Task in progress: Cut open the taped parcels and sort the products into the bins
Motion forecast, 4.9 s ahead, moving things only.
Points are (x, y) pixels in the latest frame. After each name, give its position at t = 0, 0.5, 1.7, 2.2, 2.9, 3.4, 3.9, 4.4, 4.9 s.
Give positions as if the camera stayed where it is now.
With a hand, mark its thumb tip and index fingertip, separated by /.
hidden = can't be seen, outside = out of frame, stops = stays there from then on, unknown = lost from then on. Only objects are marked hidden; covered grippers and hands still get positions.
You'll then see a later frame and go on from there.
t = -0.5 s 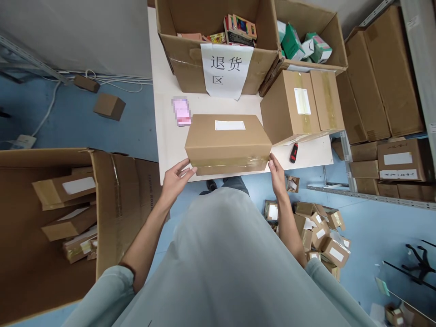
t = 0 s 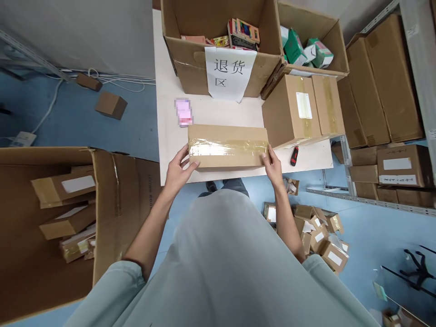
long taped cardboard parcel: (228, 147) (239, 146) (199, 146) (219, 147) (230, 164) (217, 148) (229, 142) stops
taped cardboard parcel with white label: (294, 111) (294, 111) (294, 111) (294, 111) (294, 111) (294, 111) (295, 108) (282, 107) (282, 107)
plain taped cardboard parcel: (328, 105) (328, 105) (328, 105) (328, 105) (328, 105) (328, 105) (321, 107) (314, 105) (316, 102)
left hand: (202, 161)/(191, 142) (221, 165)/(211, 143) (151, 156)/(151, 157) (183, 158)/(175, 155) (200, 171)/(195, 165) (200, 147)/(186, 139) (298, 125)/(282, 119) (287, 123)/(270, 120) (284, 124)/(270, 119)
right hand: (262, 153)/(266, 143) (279, 155)/(278, 149) (214, 157)/(215, 136) (258, 146)/(258, 139) (271, 170)/(270, 166) (272, 150)/(267, 145) (335, 122)/(332, 123) (326, 123)/(318, 119) (293, 151)/(297, 148)

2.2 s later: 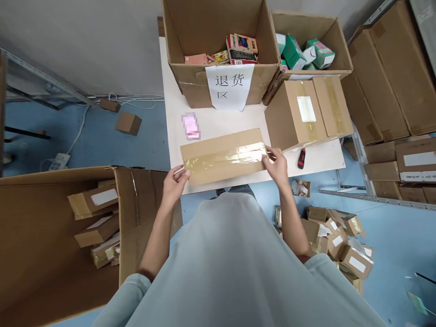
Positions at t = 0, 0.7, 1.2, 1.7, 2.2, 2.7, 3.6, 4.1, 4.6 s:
long taped cardboard parcel: (224, 157) (236, 172) (222, 158) (233, 152) (233, 152) (233, 152) (226, 158) stops
taped cardboard parcel with white label: (298, 114) (298, 114) (298, 114) (297, 112) (284, 112) stops
plain taped cardboard parcel: (333, 106) (333, 106) (333, 106) (325, 107) (318, 106) (320, 102) stops
red and black utility knife: (301, 158) (301, 158) (301, 158) (301, 158) (301, 158) (302, 154) (301, 164) (259, 154) (203, 163)
left hand: (191, 170)/(184, 167) (207, 183)/(203, 176) (206, 160)/(193, 153) (302, 128)/(285, 123) (289, 127)/(273, 126) (287, 129)/(273, 124) (197, 145)/(181, 139) (193, 160)/(194, 154) (192, 168)/(195, 159)
right hand: (261, 154)/(261, 146) (276, 177)/(276, 172) (277, 156)/(271, 152) (342, 121)/(340, 122) (332, 123)/(323, 120) (300, 153)/(304, 150) (301, 162)/(297, 158) (258, 153)/(256, 152) (206, 164)/(205, 160)

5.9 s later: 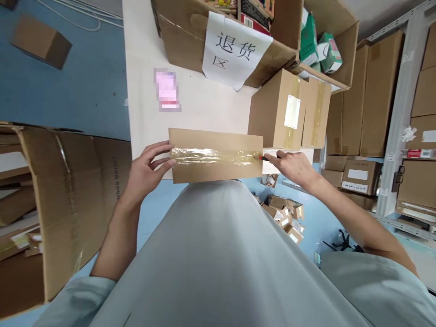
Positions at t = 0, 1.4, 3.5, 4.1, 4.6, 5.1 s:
long taped cardboard parcel: (217, 155) (211, 157) (212, 157) (202, 157) stops
red and black utility knife: (263, 158) (258, 159) (222, 162) (195, 190) (185, 184) (180, 182)
left hand: (178, 159)/(174, 147) (211, 150)/(179, 138) (168, 157)/(167, 142) (171, 160)/(174, 143) stops
right hand: (283, 161)/(265, 154) (278, 160)/(262, 155) (218, 168)/(216, 154) (187, 200)/(180, 177) (187, 206)/(179, 177) (192, 208)/(177, 176)

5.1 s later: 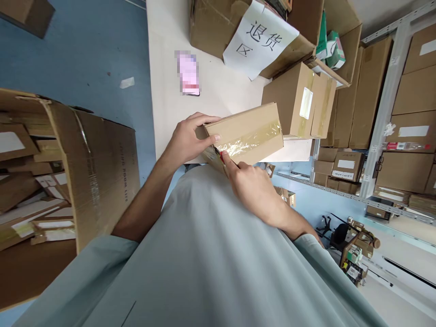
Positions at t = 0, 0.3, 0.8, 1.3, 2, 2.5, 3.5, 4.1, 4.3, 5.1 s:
long taped cardboard parcel: (245, 137) (245, 137) (245, 135) (243, 132) (260, 128) (258, 128) (253, 126) (258, 128) (260, 125) (240, 132)
red and black utility knife: (222, 158) (226, 167) (227, 175) (295, 140) (283, 145) (279, 143) (278, 127) (277, 143) (275, 138) (251, 129)
left hand: (222, 136)/(221, 121) (223, 135)/(220, 121) (221, 132)/(217, 119) (218, 118)/(206, 100) (278, 134)/(276, 128) (277, 134)/(274, 129) (276, 133)/(276, 128) (277, 134)/(276, 131) (277, 132)/(275, 128) (236, 140)/(225, 118)
right hand: (242, 177)/(224, 151) (245, 183)/(227, 161) (244, 192)/(228, 172) (295, 143)/(290, 141) (284, 148)/(279, 137) (280, 147)/(276, 134) (282, 143)/(279, 125) (280, 160)/(276, 139) (280, 156)/(275, 138) (248, 125)/(247, 128)

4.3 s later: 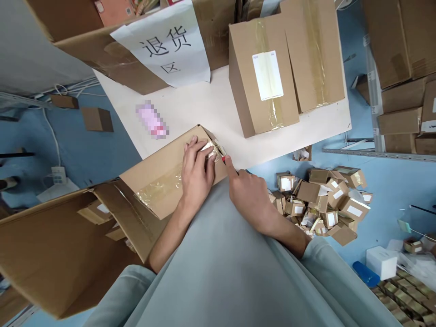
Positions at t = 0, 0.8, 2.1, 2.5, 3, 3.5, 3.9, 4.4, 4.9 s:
long taped cardboard parcel: (172, 171) (145, 195) (159, 180) (157, 179) (165, 176) (178, 170) (185, 165) (187, 165) (182, 170)
red and black utility knife: (223, 159) (218, 143) (157, 187) (152, 183) (153, 183) (231, 149) (235, 148) (243, 148) (237, 157)
left hand: (214, 157)/(215, 149) (134, 212)/(116, 194) (136, 198)/(143, 179) (135, 196)/(143, 177) (137, 198)/(144, 179) (142, 191)/(143, 177) (168, 172)/(146, 158) (173, 167)/(156, 154) (159, 171)/(137, 158)
right hand: (236, 180)/(226, 157) (210, 142)/(215, 143) (161, 191)/(157, 179) (164, 184)/(151, 177) (161, 183)/(157, 176) (246, 153)/(232, 146) (253, 149)/(233, 144) (265, 148)/(242, 145) (237, 157)/(229, 155)

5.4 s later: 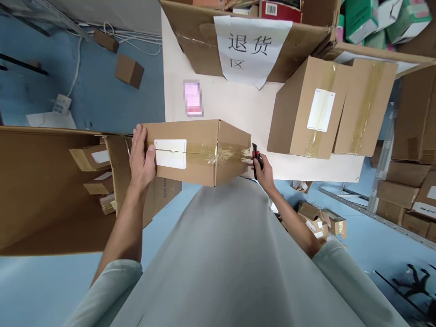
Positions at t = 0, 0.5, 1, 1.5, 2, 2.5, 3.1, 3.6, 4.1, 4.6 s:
long taped cardboard parcel: (198, 152) (195, 148) (220, 156) (206, 158) (204, 157) (205, 161) (211, 159) (217, 154) (217, 152) (208, 153)
red and black utility knife: (257, 160) (254, 158) (265, 150) (180, 184) (174, 169) (176, 181) (234, 182) (274, 162) (267, 167) (263, 162)
left hand: (156, 146)/(147, 126) (146, 146)/(147, 129) (173, 151)/(186, 138) (174, 149)/(182, 138) (175, 149)/(182, 138) (172, 153)/(182, 142) (172, 148)/(177, 137) (256, 155)/(260, 139) (257, 155)/(260, 139) (253, 159)/(262, 142)
right hand: (256, 158)/(254, 153) (251, 155)/(253, 150) (261, 155)/(266, 142) (177, 191)/(181, 168) (181, 193)/(182, 164) (186, 210)/(184, 178) (230, 192)/(239, 170) (272, 167)/(270, 160) (268, 173)/(263, 163) (264, 171)/(264, 157)

